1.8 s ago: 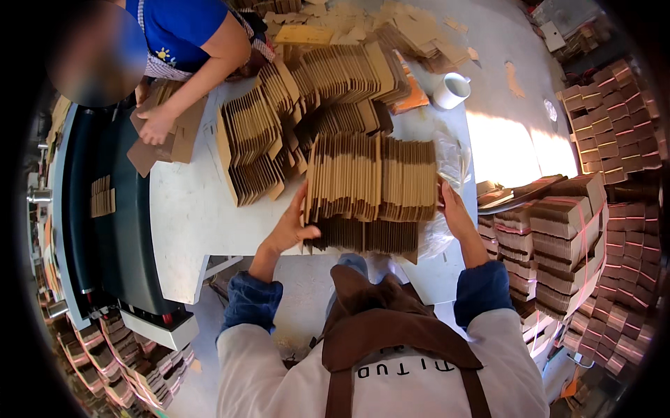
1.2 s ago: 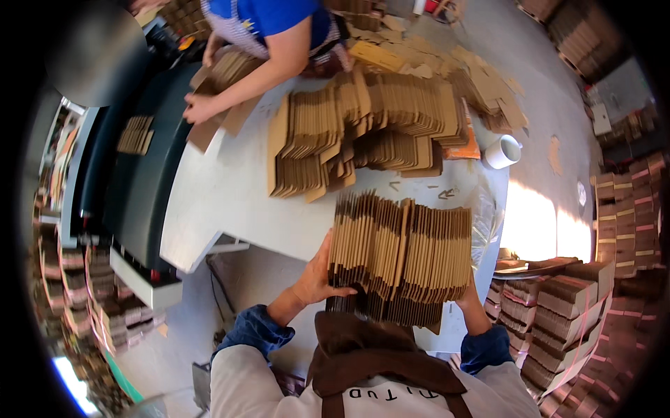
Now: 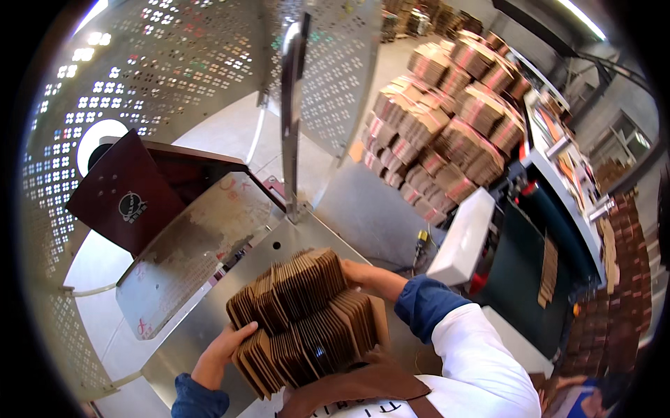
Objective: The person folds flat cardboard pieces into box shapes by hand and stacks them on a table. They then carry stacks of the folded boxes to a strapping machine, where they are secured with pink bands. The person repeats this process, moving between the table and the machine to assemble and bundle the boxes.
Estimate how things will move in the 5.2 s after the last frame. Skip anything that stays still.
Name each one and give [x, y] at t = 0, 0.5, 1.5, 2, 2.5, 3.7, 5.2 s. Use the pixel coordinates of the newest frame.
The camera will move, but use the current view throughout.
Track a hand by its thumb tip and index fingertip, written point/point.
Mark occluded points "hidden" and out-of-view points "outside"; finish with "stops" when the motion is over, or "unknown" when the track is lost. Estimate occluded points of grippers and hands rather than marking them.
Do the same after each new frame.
stack of flat cardboard boxes: [304, 319] [297, 304] [274, 252] [285, 254] [278, 255] [294, 290] [258, 275]
left hand: [259, 326]/[260, 317] [261, 306]/[265, 312] [276, 284]/[243, 273] [277, 285]/[247, 276] [273, 280]/[251, 276] [265, 299]/[266, 305] [256, 314]/[246, 308]
right hand: [332, 257]/[325, 274] [302, 260]/[313, 274] [270, 238]/[258, 216] [284, 216]/[277, 203] [310, 251]/[303, 234] [306, 239]/[306, 250] [276, 251]/[262, 227]

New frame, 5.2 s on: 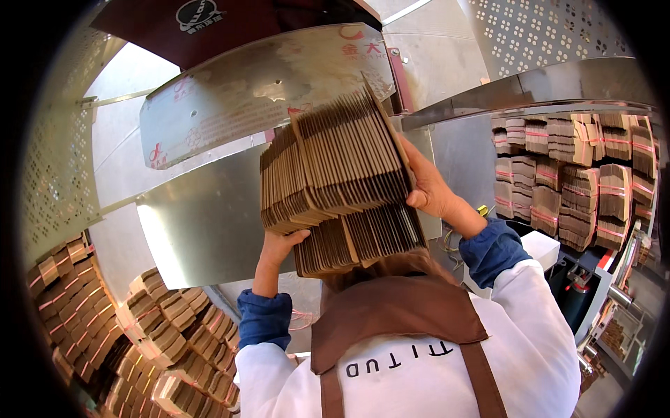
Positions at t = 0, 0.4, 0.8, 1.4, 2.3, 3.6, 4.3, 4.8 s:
stack of flat cardboard boxes: [340, 183] [355, 186] [377, 175] [390, 165] [311, 164] [367, 186] stops
single flat cardboard box: hidden hidden hidden hidden [423, 215] [290, 342] [276, 350] [284, 349]
left hand: [309, 231]/[298, 211] [316, 231]/[310, 212] [350, 222]/[330, 177] [377, 186]/[346, 166] [321, 189]/[307, 175] [263, 358]/[256, 352] [250, 344]/[250, 334] [253, 346]/[252, 339]
right hand: [409, 203]/[396, 132] [406, 231]/[407, 152] [434, 182]/[441, 151] [466, 149]/[462, 133] [517, 201]/[493, 176] [292, 307]/[294, 288] [265, 343]/[268, 334] [269, 341]/[268, 329]

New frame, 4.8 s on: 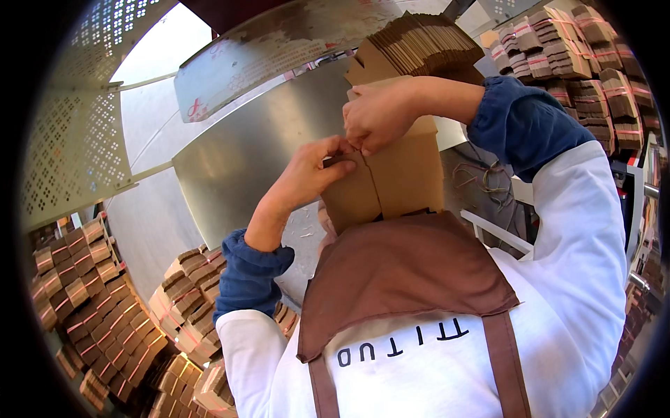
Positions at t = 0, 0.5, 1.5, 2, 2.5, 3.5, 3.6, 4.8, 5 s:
single flat cardboard box: [387, 162] [369, 142] [381, 174] [316, 143] [326, 141] [335, 142] [336, 142] [335, 147] [321, 154]
left hand: [349, 164]/[346, 158] [331, 155]/[320, 138] [344, 202]/[342, 194] [305, 179]/[301, 163] [317, 174]/[304, 160] [319, 148]/[315, 145] [319, 148]/[315, 145] [344, 179]/[312, 162] [332, 190]/[302, 173]
right hand: [369, 153]/[364, 145] [391, 120]/[380, 122] [406, 166]/[411, 173] [338, 170]/[324, 156] [331, 161]/[323, 154] [336, 152]/[339, 151] [335, 152]/[339, 150] [354, 144]/[360, 143] [332, 149]/[336, 150]

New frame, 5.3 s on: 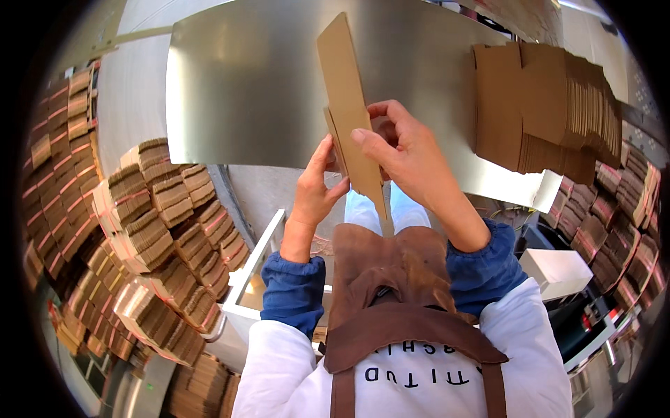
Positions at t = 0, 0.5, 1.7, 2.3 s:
single flat cardboard box: [351, 120] [381, 118] [391, 115] [392, 114]
left hand: [351, 179]/[329, 136] [338, 162]/[338, 138] [325, 129]/[333, 111] [338, 125]/[344, 107]
right hand: [360, 134]/[369, 121] [387, 143]/[376, 116] [394, 153]/[360, 128] [400, 135]/[369, 127]

